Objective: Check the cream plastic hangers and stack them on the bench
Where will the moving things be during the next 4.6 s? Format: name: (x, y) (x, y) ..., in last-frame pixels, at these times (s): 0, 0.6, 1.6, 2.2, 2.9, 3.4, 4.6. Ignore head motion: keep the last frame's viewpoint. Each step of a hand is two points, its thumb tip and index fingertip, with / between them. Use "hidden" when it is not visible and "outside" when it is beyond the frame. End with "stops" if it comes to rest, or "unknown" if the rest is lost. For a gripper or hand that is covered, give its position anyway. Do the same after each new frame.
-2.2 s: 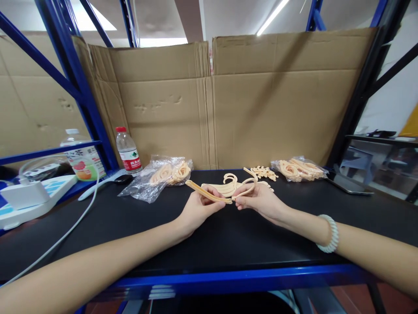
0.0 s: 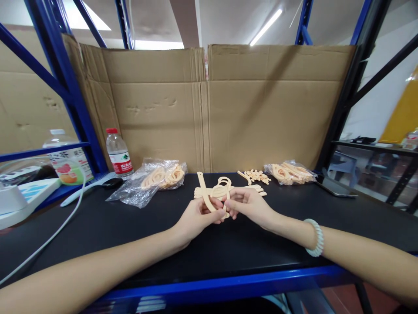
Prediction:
cream plastic hanger arm: (207, 199) (204, 198) (203, 197) (203, 196) (199, 199) (197, 202) (191, 202)
cream plastic hanger hook: (227, 195) (218, 188) (216, 187) (216, 187) (216, 190) (214, 200) (211, 195)
cream plastic hanger arm: (244, 176) (243, 175) (234, 174) (234, 182) (236, 182) (233, 187) (223, 186)
right hand: (225, 201)/(223, 202) (253, 180)/(246, 183) (242, 171)/(240, 170) (242, 177)/(236, 179) (227, 203)/(226, 198) (227, 209)/(226, 204) (222, 210)/(224, 207)

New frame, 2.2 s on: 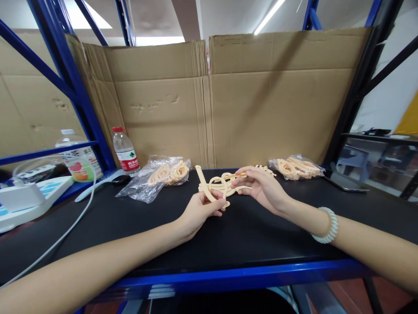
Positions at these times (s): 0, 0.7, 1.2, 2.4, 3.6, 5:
cream plastic hanger arm: (208, 191) (203, 194) (201, 197) (196, 197) (211, 195) (209, 185)
cream plastic hanger hook: (220, 182) (220, 185) (218, 195) (215, 190) (230, 177) (224, 174)
cream plastic hanger arm: (238, 177) (240, 177) (237, 183) (227, 181) (250, 201) (244, 182)
left hand: (230, 202)/(223, 200) (229, 203)/(223, 202) (229, 207)/(224, 204) (227, 204)/(220, 202) (212, 187)/(203, 187) (224, 209)/(223, 188)
right hand: (246, 172)/(240, 175) (232, 198)/(230, 193) (232, 203)/(230, 199) (226, 204)/(228, 202) (265, 198)/(265, 197) (230, 196)/(232, 179)

